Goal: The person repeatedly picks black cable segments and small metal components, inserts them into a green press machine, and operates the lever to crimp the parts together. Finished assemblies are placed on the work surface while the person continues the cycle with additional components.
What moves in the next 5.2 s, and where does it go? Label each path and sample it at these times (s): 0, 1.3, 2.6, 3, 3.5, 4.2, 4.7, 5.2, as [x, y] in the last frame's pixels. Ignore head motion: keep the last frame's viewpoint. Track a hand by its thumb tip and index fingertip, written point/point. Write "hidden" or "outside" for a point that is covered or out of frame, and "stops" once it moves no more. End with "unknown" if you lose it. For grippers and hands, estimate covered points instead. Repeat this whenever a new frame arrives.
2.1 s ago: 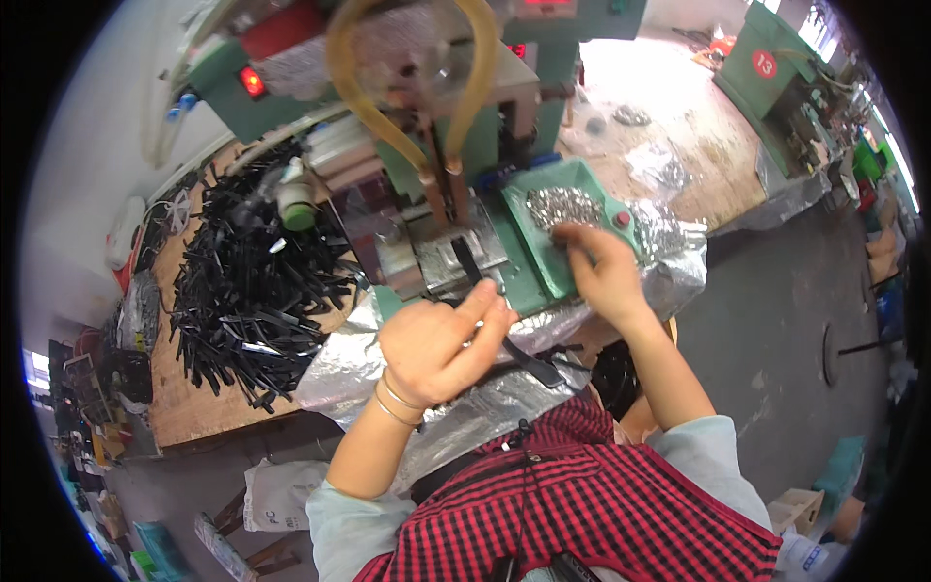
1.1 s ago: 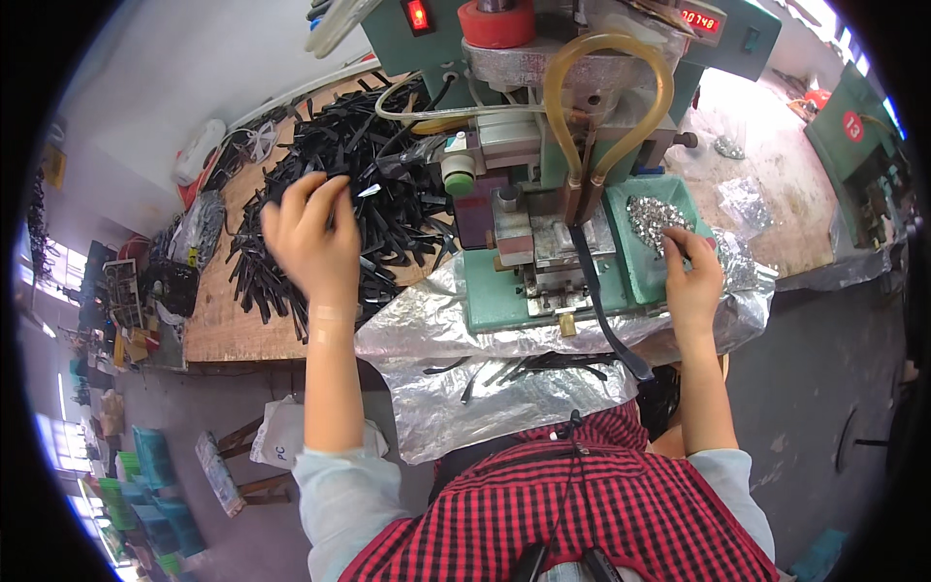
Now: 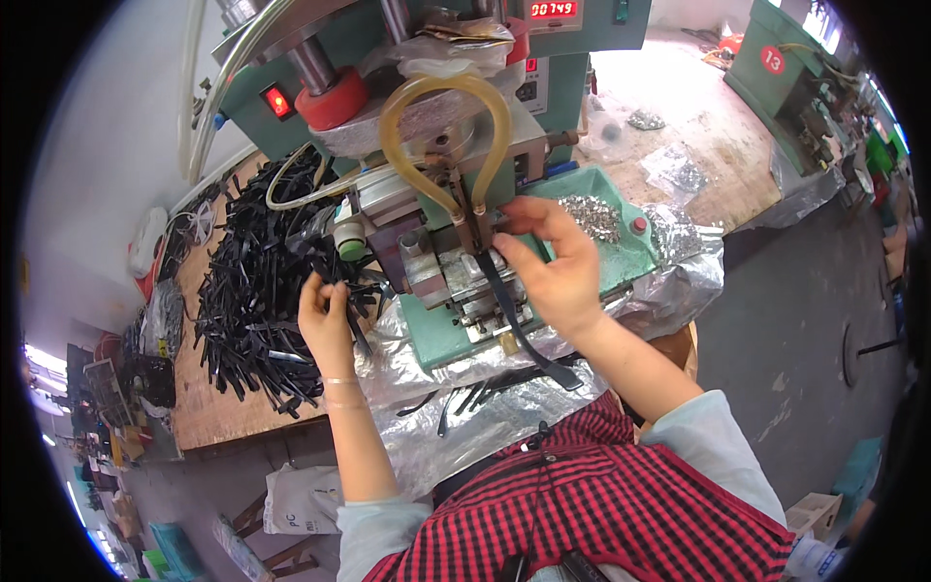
black eyeglass temple arm: [343, 303] [520, 326] [517, 330] [517, 330] hidden hidden hidden hidden
black eyeglass temple arm: hidden hidden [311, 317] [351, 297] [503, 333] [521, 330] stops
left hand: [337, 286]/[322, 272] [541, 332]/[536, 315] [323, 308]/[317, 309] [338, 291]/[348, 291] [506, 336]/[503, 328] [475, 372]/[498, 365] [532, 394]/[545, 383] [284, 289]/[277, 280]
right hand: [498, 243]/[505, 209] [605, 262]/[610, 254] [637, 273]/[636, 262] [493, 238]/[501, 205] [495, 276]/[496, 205] [606, 257]/[609, 257] [599, 253]/[604, 250] [607, 253]/[605, 248]

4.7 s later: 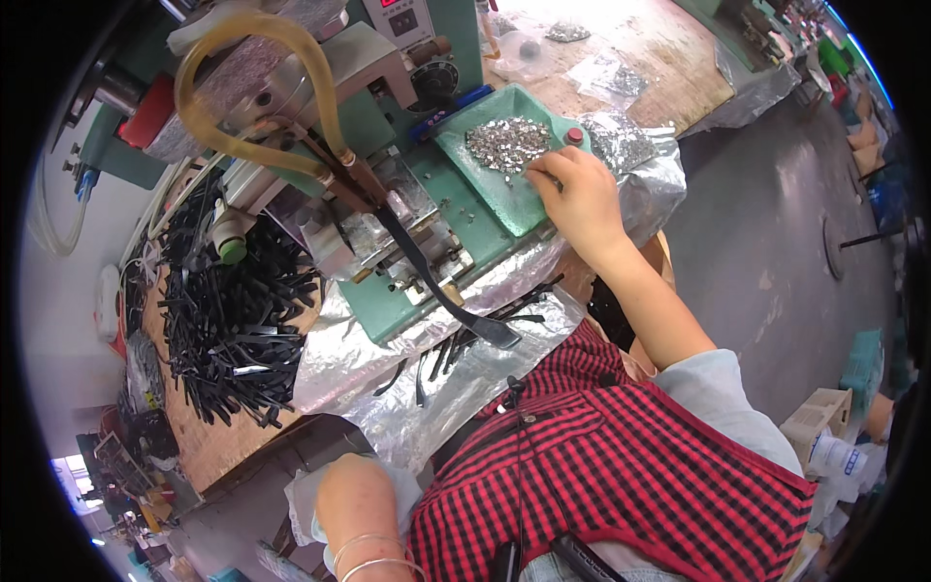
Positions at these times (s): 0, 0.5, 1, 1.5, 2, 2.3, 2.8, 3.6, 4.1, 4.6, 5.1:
black eyeglass temple arm: hidden hidden [220, 257] [285, 294] [168, 338] [155, 294] [367, 266] [421, 288] [432, 285] stops
black eyeglass temple arm: hidden hidden hidden hidden hidden hidden hidden hidden hidden [233, 276] [256, 300]
small metal hinge: hidden hidden [458, 194] [370, 197] hidden hidden hidden hidden hidden hidden hidden
left hand: [467, 360]/[475, 345] [209, 311]/[200, 304] [235, 266]/[233, 260] [257, 302]/[267, 276] [160, 319]/[172, 281] [185, 250]/[182, 240] [369, 276]/[364, 272] [440, 260]/[430, 260] [228, 327]/[217, 321] [241, 279]/[236, 267] [237, 300]/[247, 299]
right hand: [530, 175]/[535, 171] [540, 173]/[536, 168] [469, 209]/[466, 177] [378, 206]/[376, 171] [385, 191]/[392, 149] [378, 194]/[368, 149] [397, 218]/[366, 133] [520, 189]/[527, 180] [546, 163]/[541, 157] [528, 162]/[520, 153] [513, 188]/[503, 177]

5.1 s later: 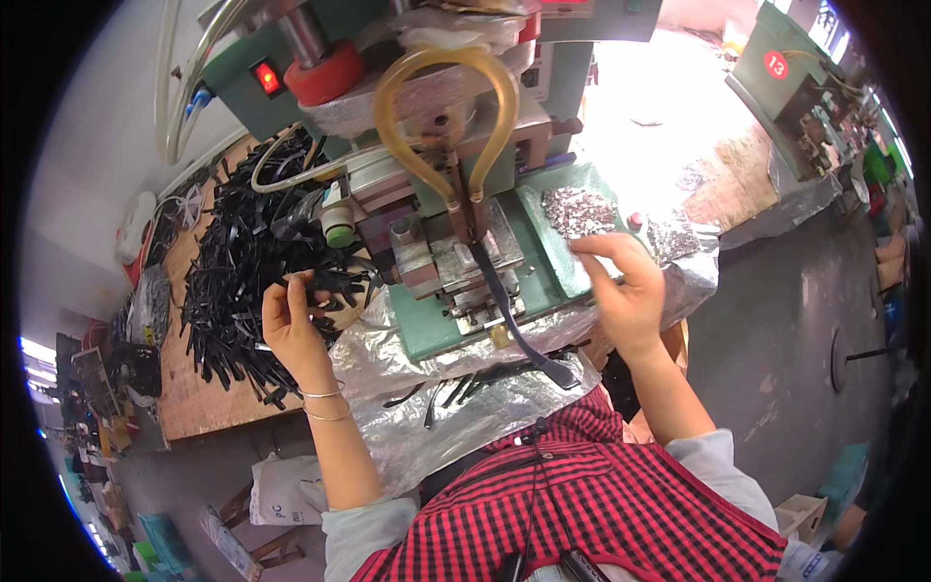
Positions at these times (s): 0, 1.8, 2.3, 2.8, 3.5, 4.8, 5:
black eyeglass temple arm: [308, 284] hidden hidden [493, 308] hidden hidden hidden
black eyeglass temple arm: hidden hidden hidden [331, 288] [338, 305] [514, 324] [511, 327]
right hand: [582, 255]/[577, 244] [534, 213]/[534, 212] [541, 218]/[540, 217] [528, 240]/[535, 214] [469, 246]/[486, 180] [613, 231]/[608, 217] [590, 245]/[591, 238]

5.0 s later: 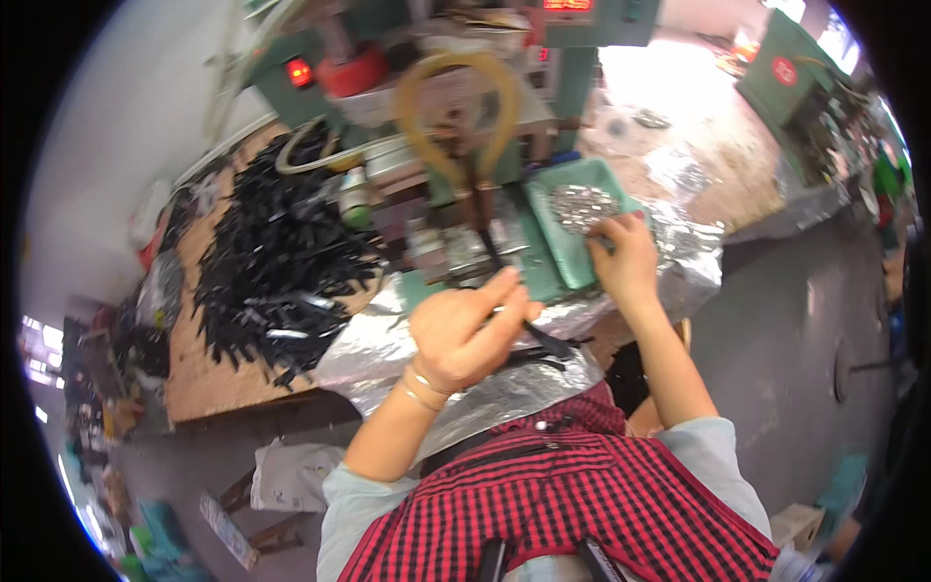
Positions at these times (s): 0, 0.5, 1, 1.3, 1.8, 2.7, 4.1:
black eyeglass temple arm: hidden [351, 238] [336, 255] [334, 275] [329, 267] [212, 25] hidden
left hand: [525, 304]/[525, 295] [339, 239]/[330, 242] [332, 243]/[331, 252] [318, 263]/[326, 264] [311, 264]/[324, 273] [230, 20]/[236, 21] [215, 3]/outside
right hand: [598, 242]/[600, 235] [605, 220]/[605, 213] [615, 237]/[613, 229] [589, 248]/[585, 236] [500, 223]/[517, 184] outside outside

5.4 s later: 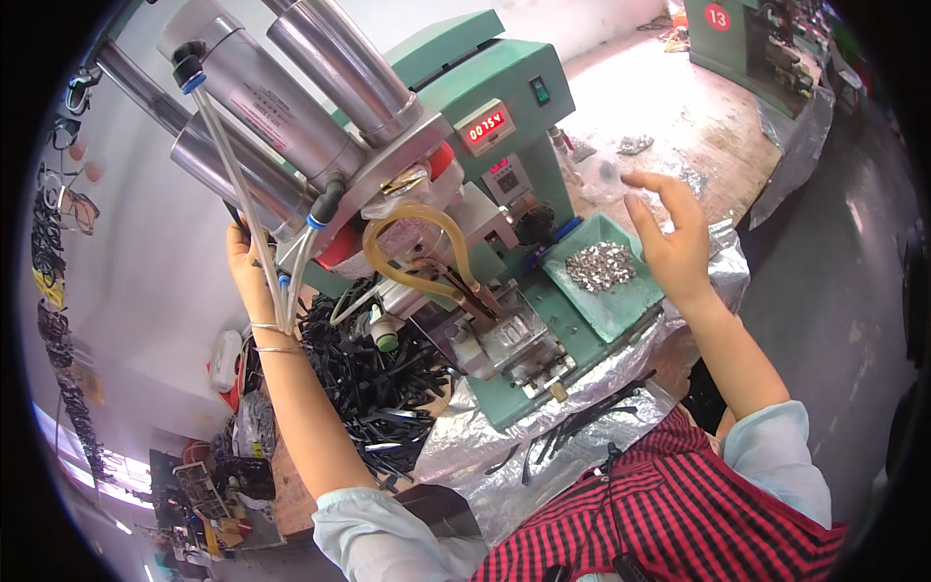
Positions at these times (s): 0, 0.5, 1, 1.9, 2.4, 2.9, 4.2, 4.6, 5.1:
black eyeglass temple arm: [237, 220] [236, 229] [502, 430] [544, 376] [544, 376] [544, 376] hidden hidden hidden
black eyeglass temple arm: hidden hidden hidden hidden [374, 385] [391, 388] [547, 378] stops
left hand: [259, 222]/[256, 217] [258, 226]/[259, 222] [505, 425]/[493, 408] [473, 418]/[465, 406] [376, 398]/[379, 399] [388, 382]/[385, 378] [551, 370]/[550, 363] [551, 370]/[549, 365] [395, 430]/[383, 423]
right hand: [633, 202]/[633, 180] [624, 279]/[624, 267] [613, 289]/[617, 286] [632, 274]/[628, 267] [626, 279]/[621, 272] [657, 286]/[653, 278] [583, 263]/[573, 222] [626, 284]/[631, 278] [626, 273]/[628, 267]

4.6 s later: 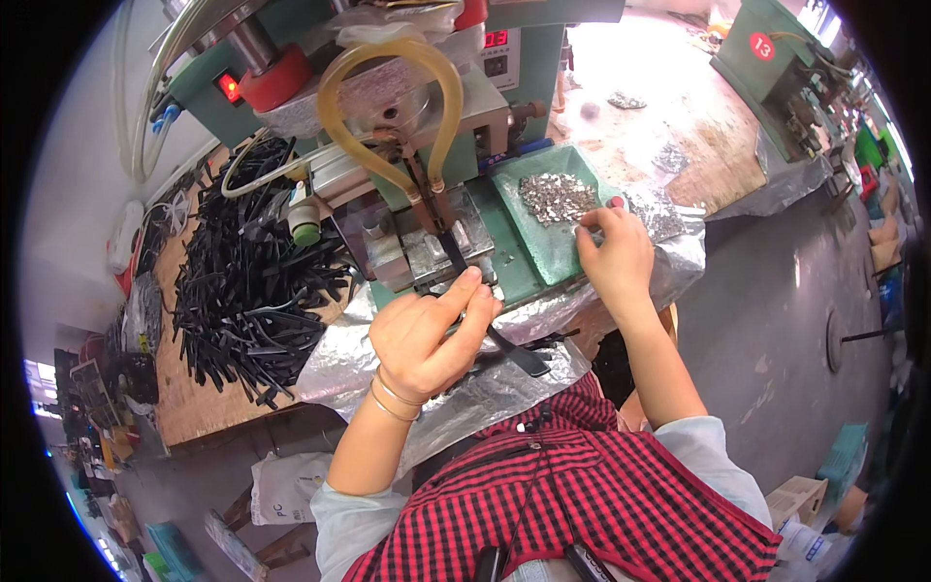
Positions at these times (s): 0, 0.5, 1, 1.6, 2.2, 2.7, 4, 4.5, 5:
black eyeglass temple arm: hidden hidden [267, 229] [313, 271] [465, 321] [483, 310] [483, 315] [483, 315] hidden
black eyeglass temple arm: hidden hidden hidden hidden hidden hidden [297, 277] [317, 284] [474, 299]
left hand: [485, 301]/[488, 294] [277, 341]/[263, 330] [274, 244]/[265, 241] [298, 268]/[304, 276] [464, 319]/[453, 315] [494, 301]/[490, 297] [300, 269]/[299, 268] [317, 280]/[323, 281] [491, 327]/[479, 319]
right hand: [582, 227]/[589, 223] [587, 216]/[591, 211] [589, 217]/[584, 205] [496, 221]/[492, 192] [474, 249]/[466, 175] [578, 221]/[580, 209] [609, 244]/[607, 236] [463, 220]/[467, 187] [476, 242]/[478, 165]

